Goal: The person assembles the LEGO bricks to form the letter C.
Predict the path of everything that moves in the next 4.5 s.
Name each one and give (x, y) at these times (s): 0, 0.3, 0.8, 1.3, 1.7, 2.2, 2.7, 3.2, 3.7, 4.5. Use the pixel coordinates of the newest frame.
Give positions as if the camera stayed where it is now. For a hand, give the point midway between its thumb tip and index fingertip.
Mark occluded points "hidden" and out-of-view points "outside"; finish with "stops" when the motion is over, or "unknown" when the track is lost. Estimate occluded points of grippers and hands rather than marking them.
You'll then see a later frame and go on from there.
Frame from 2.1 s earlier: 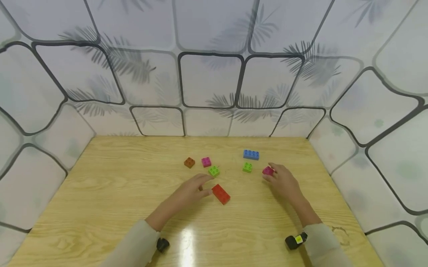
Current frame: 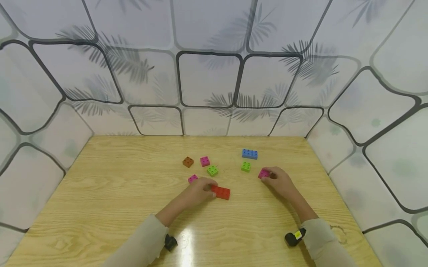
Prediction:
square pink LEGO brick: (264, 174) (261, 177) (248, 182) (234, 188) (230, 191) stops
left hand: (217, 189) (216, 190) (215, 191) (214, 192) (214, 192) (214, 192) (213, 191) (214, 192) (213, 191) (194, 177)
right hand: (262, 173) (259, 176) (246, 181) (231, 187) (227, 189) stops

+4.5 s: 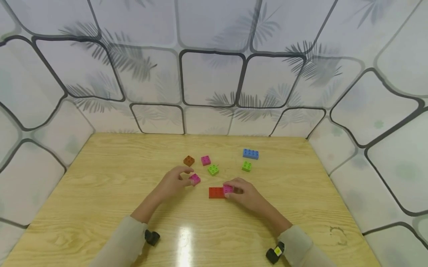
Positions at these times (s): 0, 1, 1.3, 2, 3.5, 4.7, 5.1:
square pink LEGO brick: (195, 179) (195, 180) (195, 181) (205, 185) (208, 189) stops
left hand: (195, 176) (198, 179) (197, 179) (208, 185) (212, 189) (211, 177) (211, 169)

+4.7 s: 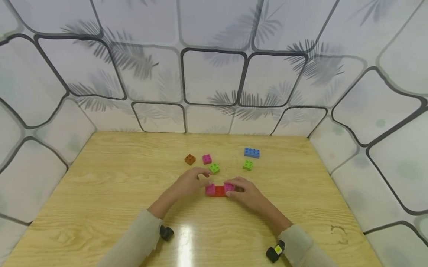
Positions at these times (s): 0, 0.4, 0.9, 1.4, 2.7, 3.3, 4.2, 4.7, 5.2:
square lime green LEGO brick: (215, 168) (215, 168) (215, 168) (215, 169) (209, 180) (210, 185) stops
left hand: (212, 176) (213, 167) (215, 167) (216, 169) (208, 178) (210, 183) (213, 184) stops

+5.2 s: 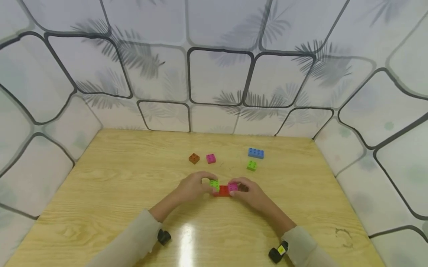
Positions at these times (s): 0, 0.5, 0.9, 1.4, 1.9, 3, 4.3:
square brown LEGO brick: (194, 158) (194, 158) (194, 158) (194, 158) (194, 157) (196, 164) (211, 181)
left hand: (218, 184) (217, 182) (205, 162) (197, 156) (197, 156) (199, 163) (213, 181)

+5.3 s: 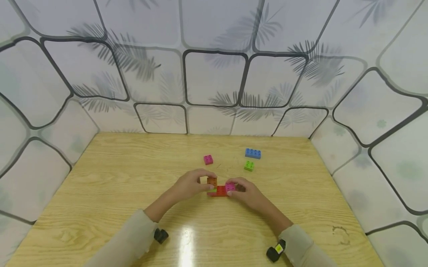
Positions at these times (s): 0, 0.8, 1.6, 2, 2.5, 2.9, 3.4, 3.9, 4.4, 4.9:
left hand: (215, 182) (215, 182) (212, 175) (208, 163) (209, 158) (210, 157) (210, 158) (209, 159) (209, 162) (210, 165)

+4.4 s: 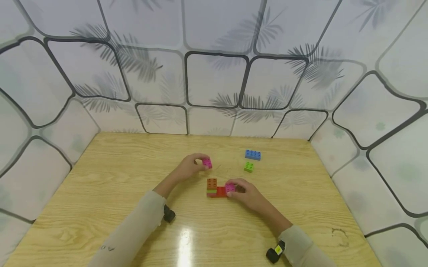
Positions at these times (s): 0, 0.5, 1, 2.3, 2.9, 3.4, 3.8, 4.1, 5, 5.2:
square pink LEGO brick: (207, 163) (209, 166) (210, 174) (212, 180) stops
left hand: (209, 163) (210, 166) (212, 174) (216, 181) (216, 181) (216, 181) (215, 181) stops
right hand: (227, 188) (227, 188) (227, 187) (227, 187) (228, 188) (228, 188) (228, 189) (228, 188) (247, 165) (252, 158)

